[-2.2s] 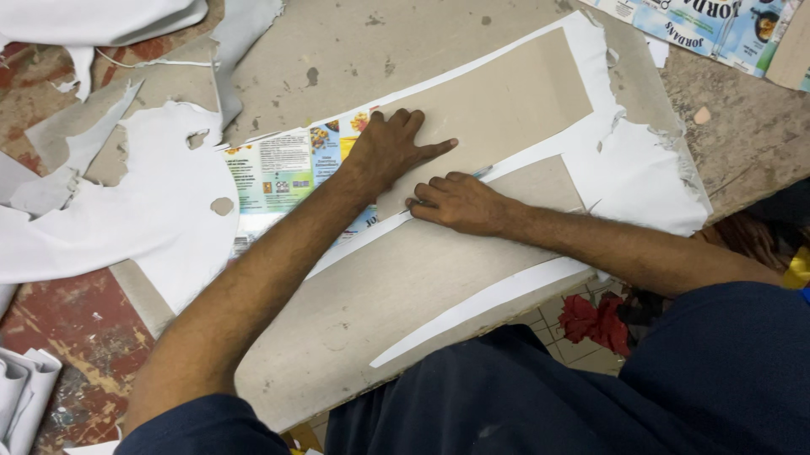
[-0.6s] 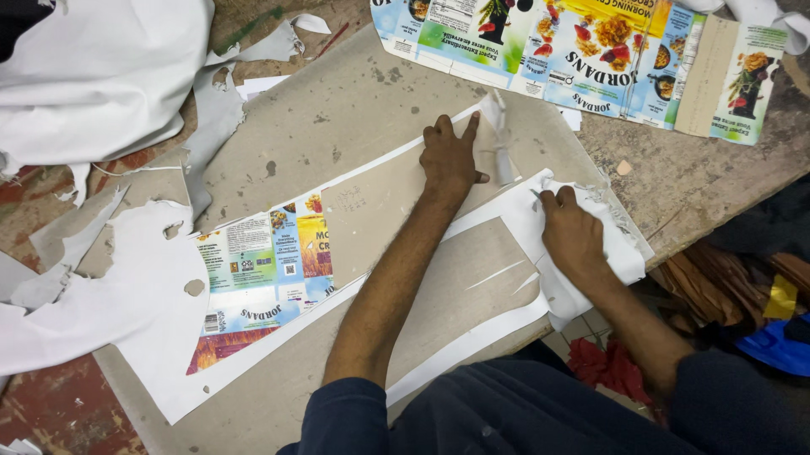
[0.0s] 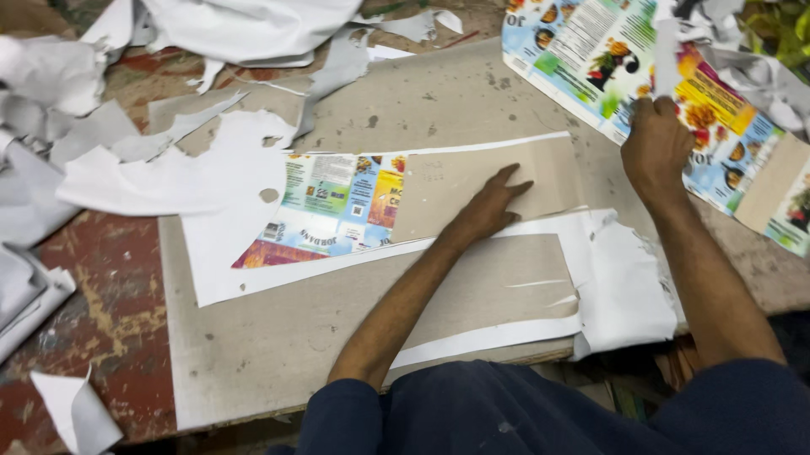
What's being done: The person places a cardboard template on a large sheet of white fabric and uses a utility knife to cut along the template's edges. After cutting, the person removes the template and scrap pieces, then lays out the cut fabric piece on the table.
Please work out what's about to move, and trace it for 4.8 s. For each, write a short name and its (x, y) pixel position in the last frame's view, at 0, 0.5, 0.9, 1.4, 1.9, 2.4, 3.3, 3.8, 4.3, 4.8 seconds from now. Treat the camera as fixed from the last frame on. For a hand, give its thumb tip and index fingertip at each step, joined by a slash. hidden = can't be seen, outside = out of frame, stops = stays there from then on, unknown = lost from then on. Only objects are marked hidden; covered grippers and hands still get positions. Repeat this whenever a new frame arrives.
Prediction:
teal utility knife: (496, 209) (352, 180) (237, 238) (271, 164) (302, 95) (264, 103) (299, 173) (289, 178) (297, 160) (302, 161)
ragged white fabric offcut: (202, 183) (202, 183) (202, 183) (202, 183) (202, 183) (202, 183) (250, 169) (237, 171) (231, 159) (129, 243)
left hand: (518, 222)/(531, 182) (305, 261)/(272, 243) (320, 253)/(290, 240) (317, 254)/(284, 238) (316, 252)/(281, 233) (310, 241)/(288, 233) (252, 134)/(241, 129) (242, 132)/(233, 130) (233, 126)/(227, 131) (94, 255)/(85, 255)
right hand: (645, 129)/(644, 122) (365, 189)/(353, 179) (252, 232)/(238, 232) (275, 224)/(261, 222) (318, 145)/(302, 151) (274, 107)/(262, 93) (293, 179)/(299, 167) (286, 186)/(290, 175) (294, 171)/(302, 161) (301, 170)/(307, 157)

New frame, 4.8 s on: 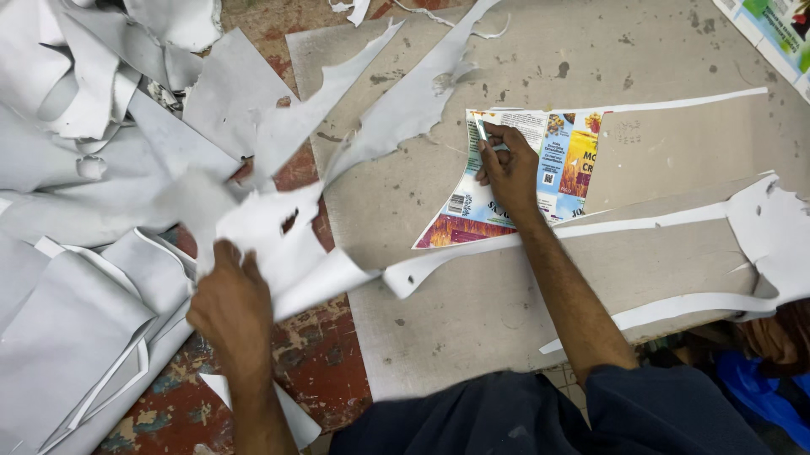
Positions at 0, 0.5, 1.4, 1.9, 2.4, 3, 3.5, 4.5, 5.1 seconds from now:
teal utility knife: (482, 135) (547, 233) outside outside outside outside stops
plain brown cardboard template: (681, 152) (681, 152) (681, 152) (681, 152) (681, 152) (654, 153) (754, 134) outside outside
printed cereal-box template: (525, 174) (525, 174) (525, 174) (525, 174) (525, 174) (497, 155) (514, 142) outside outside
shaped white fabric panel: (683, 100) (683, 100) (683, 100) (683, 100) (683, 100) (683, 100) (683, 100) (566, 142) (557, 207)
ragged white fabric offcut: (278, 240) (434, 305) outside outside outside outside stops
left hand: (252, 259)/(234, 259) (434, 299)/(420, 252) outside unknown
right hand: (483, 147)/(486, 130) (536, 239)/(548, 220) outside outside outside (729, 179)/(727, 111) outside/(807, 174) outside (740, 190)/(741, 189)

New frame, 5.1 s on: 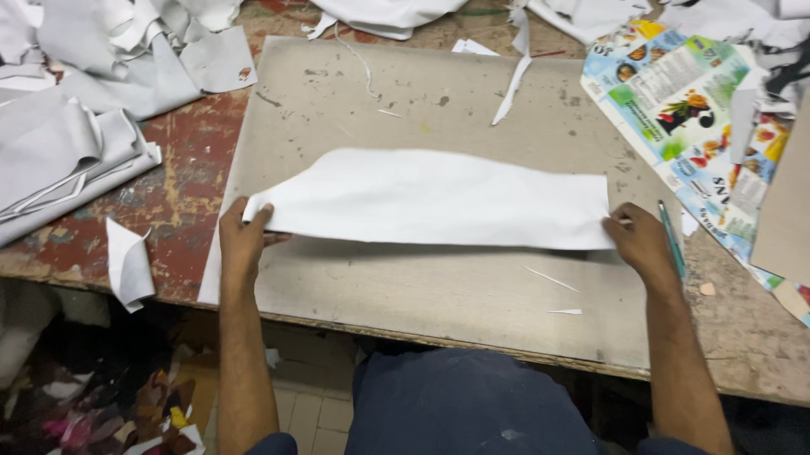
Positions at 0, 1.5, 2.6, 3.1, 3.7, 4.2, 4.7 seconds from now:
shaped white fabric panel: (437, 202) (491, 238) (699, 43) stops
large white sheet with hole: (386, 13) (386, 13) (386, 13) outside (264, 230) (302, 248) (321, 247)
left hand: (269, 205)/(271, 202) (454, 247)/(446, 222) (452, 90)/(452, 66) outside (159, 123)/(111, 88) (225, 303)/(178, 316) (240, 321)/(264, 304)
right hand: (606, 218)/(612, 221) (589, 257)/(609, 253) (588, 191)/(602, 158) (545, 237)/(542, 205) (486, 228)/(483, 204) (398, 275)/(408, 253) (384, 270)/(417, 247)

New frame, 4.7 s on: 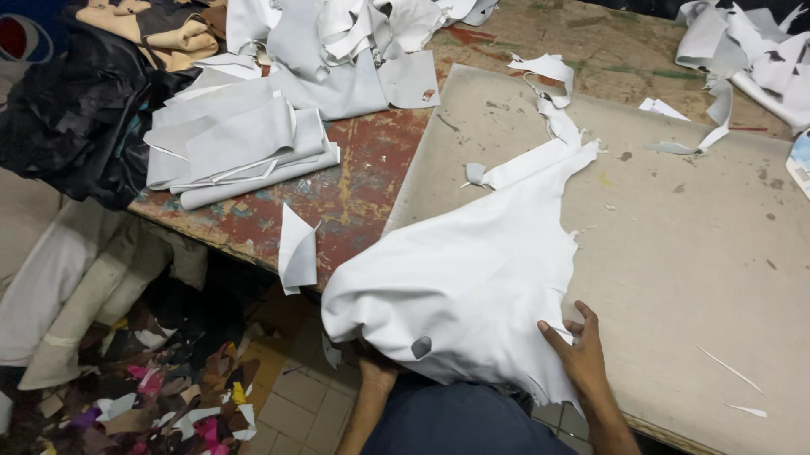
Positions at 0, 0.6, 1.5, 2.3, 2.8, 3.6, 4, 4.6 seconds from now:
large white sheet with hole: (462, 284) (559, 294) outside (600, 221) (586, 230) (553, 240) (555, 237) (506, 258)
left hand: (362, 334)/(384, 323) (354, 333)/(367, 324) outside (436, 232)/(409, 197) (399, 236)/(392, 233) (537, 370)/(561, 387) (543, 385)/(539, 396) (379, 367)/(375, 362)
right hand: (544, 327)/(574, 312) (719, 324)/(700, 311) unknown

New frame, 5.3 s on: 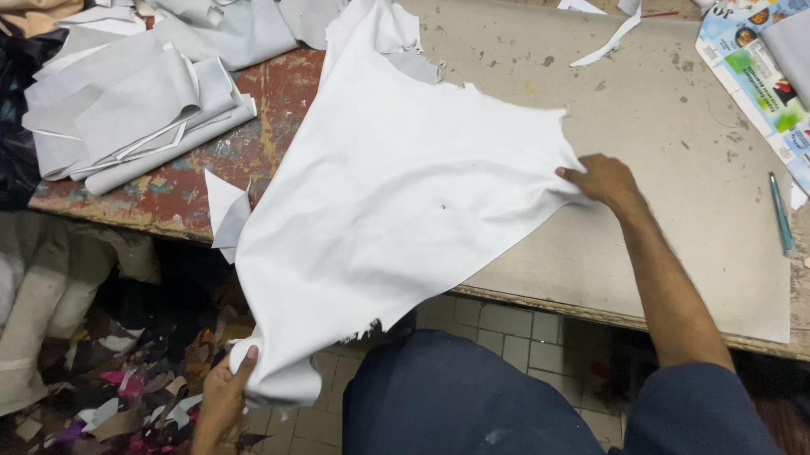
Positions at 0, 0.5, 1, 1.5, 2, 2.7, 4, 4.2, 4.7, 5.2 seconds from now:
large white sheet with hole: (392, 202) (468, 332) outside (513, 145) (513, 157) (516, 146) (491, 122) (494, 122) (501, 113) (506, 110)
left hand: (252, 353)/(263, 351) (158, 145)/(168, 142) outside (312, 152)/(295, 151) (317, 199)/(301, 199) (303, 270)/(296, 265) (408, 96)/(398, 60) (389, 56)/(367, 29) (386, 42)/(360, 22) (388, 38)/(359, 21)

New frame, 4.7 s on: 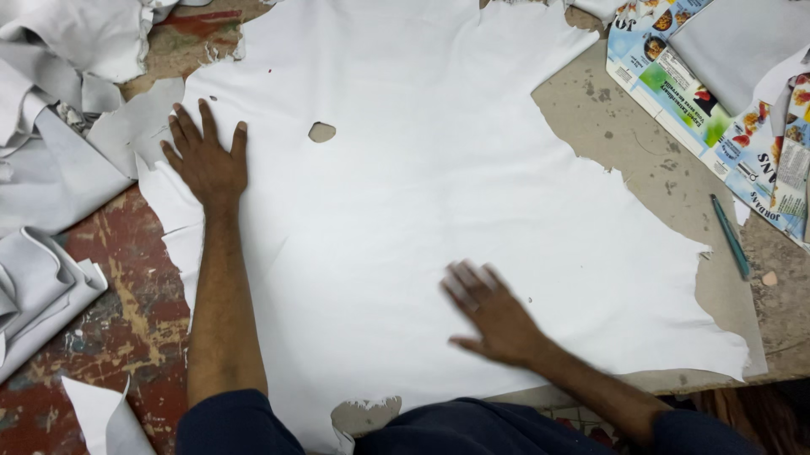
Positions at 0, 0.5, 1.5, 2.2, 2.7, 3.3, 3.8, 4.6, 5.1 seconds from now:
shaped white fabric panel: (740, 48) (740, 48) (740, 48) (800, 34) (759, 181) (738, 419) (632, 286) (605, 220) (592, 209)
large white sheet with hole: (418, 215) (423, 202) (500, 245) stops
left hand: (246, 126)/(201, 103) (246, 121)/(200, 104) (482, 220)/(447, 184) (695, 418)/(686, 389) (805, 440)/(783, 416) (594, 426)/(586, 410) (523, 261)/(522, 226) (542, 173)/(526, 119) (530, 154)/(515, 100)
right hand: (452, 341)/(449, 283) (464, 88)/(460, 42) (717, 275)/(723, 252) (761, 68)/(783, 58) (760, 193)/(760, 134) outside/(793, 374) (715, 289)/(725, 248) (667, 325)/(691, 292) (667, 316)/(678, 281)

